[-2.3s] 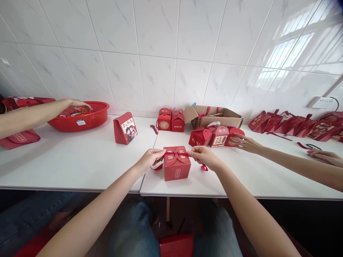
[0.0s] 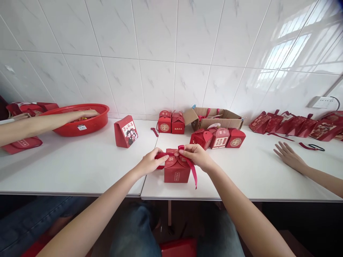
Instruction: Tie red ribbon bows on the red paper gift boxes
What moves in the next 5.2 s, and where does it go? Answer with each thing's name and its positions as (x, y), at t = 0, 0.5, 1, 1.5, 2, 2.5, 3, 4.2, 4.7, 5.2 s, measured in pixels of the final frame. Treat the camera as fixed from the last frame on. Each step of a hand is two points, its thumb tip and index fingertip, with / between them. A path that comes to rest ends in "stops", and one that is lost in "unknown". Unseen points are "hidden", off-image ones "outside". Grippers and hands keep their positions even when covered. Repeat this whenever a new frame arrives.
left hand: (168, 156)/(163, 157) (179, 147)/(176, 151) (173, 145)/(170, 147) (177, 148)/(176, 149) (174, 150)/(173, 153) (177, 153)/(175, 151) (178, 152)/(177, 152) (177, 157)/(178, 157) (177, 155)/(180, 156) (176, 147)/(178, 147)
right hand: (179, 150)/(177, 155) (175, 155)/(178, 161) (174, 150)/(178, 159) (176, 151)/(182, 147) (176, 148)/(182, 148) (177, 150)/(177, 152) (179, 154)/(175, 156) (181, 155)/(177, 160) (178, 164)/(176, 163) (177, 155)/(176, 150)

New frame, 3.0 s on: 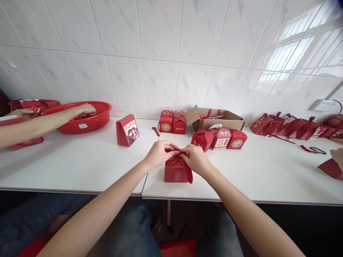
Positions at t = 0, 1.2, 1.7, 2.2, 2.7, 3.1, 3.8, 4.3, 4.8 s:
red gift box with red ribbon bow: (177, 168) (179, 172) (176, 172) (177, 164) (178, 162) (178, 161) stops
left hand: (180, 152)/(179, 151) (179, 156)/(180, 157) (179, 155)/(181, 156) (177, 147)/(179, 147) (179, 147)/(182, 147) (177, 146)/(179, 147) (177, 146)/(178, 147) (177, 147)/(179, 148) (176, 146)/(176, 144)
right hand: (181, 154)/(176, 156) (183, 155)/(178, 159) (180, 164)/(178, 162) (178, 155)/(178, 149) (183, 154)/(180, 150) (185, 154)/(181, 147) (189, 139)/(188, 136) (185, 149)/(181, 144) (190, 150)/(180, 149)

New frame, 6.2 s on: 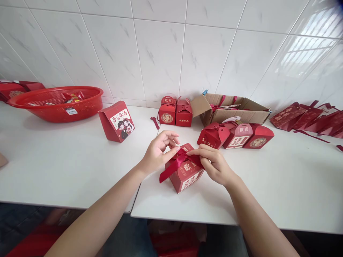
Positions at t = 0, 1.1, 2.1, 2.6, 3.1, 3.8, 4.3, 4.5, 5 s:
red gift box with red ribbon bow: (184, 170) (184, 169) (189, 169) (190, 168) (187, 164) stops
left hand: (179, 149)/(179, 138) (178, 147)/(175, 133) (197, 153)/(193, 153) (196, 148)/(188, 154) (195, 147)/(186, 155) (175, 151)/(178, 147) (182, 149)/(178, 151) stops
right hand: (203, 157)/(187, 155) (201, 161)/(184, 159) (201, 147)/(197, 142) (200, 147)/(213, 158) (198, 168)/(214, 176) (203, 150)/(198, 141) (205, 152)/(202, 141) (204, 149)/(201, 141) (194, 155)/(185, 151)

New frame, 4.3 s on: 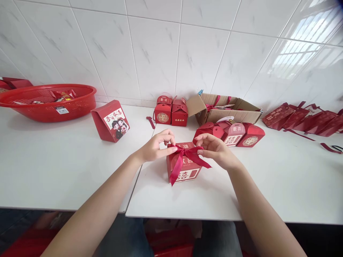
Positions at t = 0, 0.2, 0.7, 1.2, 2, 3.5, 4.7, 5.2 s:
red gift box with red ribbon bow: (184, 163) (182, 165) (177, 170) (179, 170) (183, 166) (187, 161) (183, 157) (182, 165)
left hand: (177, 149)/(173, 150) (177, 148)/(173, 150) (178, 147)/(172, 151) (177, 146)/(171, 150) (174, 145)/(172, 147) (188, 152)/(188, 151) (183, 140)/(182, 138) (163, 131)/(173, 130)
right hand: (199, 151)/(196, 141) (198, 149)/(195, 141) (189, 154)/(180, 151) (190, 158)/(180, 152) (197, 147)/(189, 141) (202, 136)/(200, 139) (208, 143)/(211, 155) (186, 173)/(201, 135)

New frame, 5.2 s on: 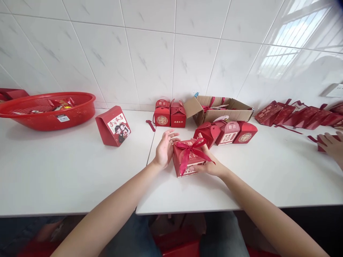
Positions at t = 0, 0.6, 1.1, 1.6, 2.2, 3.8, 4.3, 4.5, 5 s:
red gift box with red ribbon bow: (189, 157) (282, 137) stops
red gift box with gold emblem and cord: (207, 133) (207, 133) (207, 133) (184, 134) (162, 124) (165, 126) stops
red gift box with cream double-happiness panel: (227, 133) (227, 133) (227, 133) (205, 135) (181, 126) (186, 127) stops
red gift box with round gold emblem: (245, 133) (245, 133) (245, 133) (221, 133) (199, 129) (196, 154) (200, 142) (206, 138) (208, 138)
gold ribbon strip: hidden hidden hidden hidden hidden (177, 143) (169, 141) (170, 140) (174, 152)
left hand: (166, 131)/(175, 131) (186, 146)/(179, 138) (189, 149)/(182, 137) (189, 146)/(173, 131) (171, 133)/(152, 122) (179, 149)/(181, 146) (170, 138)/(170, 141) (170, 137)/(170, 141) (173, 142)/(173, 144)
right hand: (190, 169)/(201, 134) (269, 164)/(292, 164) (259, 134)/(260, 133) (225, 131)/(223, 132) (196, 133)/(200, 130) (201, 149)/(195, 144) (201, 155)/(197, 138) (203, 148)/(210, 129) (208, 136)/(228, 117)

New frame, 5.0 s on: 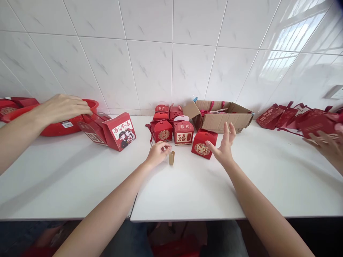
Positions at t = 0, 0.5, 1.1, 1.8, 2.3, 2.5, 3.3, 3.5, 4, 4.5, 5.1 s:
red gift box with cartoon couple: (120, 132) (120, 132) (120, 132) (120, 132) (120, 132) (120, 132) (120, 132) (118, 133) (132, 143) (208, 156) (197, 156)
gold ribbon strip: (171, 157) (170, 157) (173, 161) (173, 153) (175, 148) (175, 149) (180, 151) (181, 152) (184, 151) (193, 142) (183, 157)
left hand: (171, 147)/(171, 149) (175, 150)/(174, 152) (183, 151)/(182, 155) (184, 155)/(186, 154) (181, 156)/(182, 158) (181, 155)/(181, 159) (131, 128)/(122, 121) (118, 130)/(101, 122) (120, 127)/(106, 119) (173, 138)/(169, 131) (184, 147)/(182, 146)
right hand: (205, 141)/(225, 122) (188, 154)/(185, 142) (183, 155)/(183, 155) (186, 158)/(188, 156) (185, 158)/(186, 157) (184, 157)/(186, 156) (189, 160)/(190, 158) (189, 160)/(191, 158) (196, 156)/(193, 151) (205, 149)/(204, 148) (195, 155)/(192, 155)

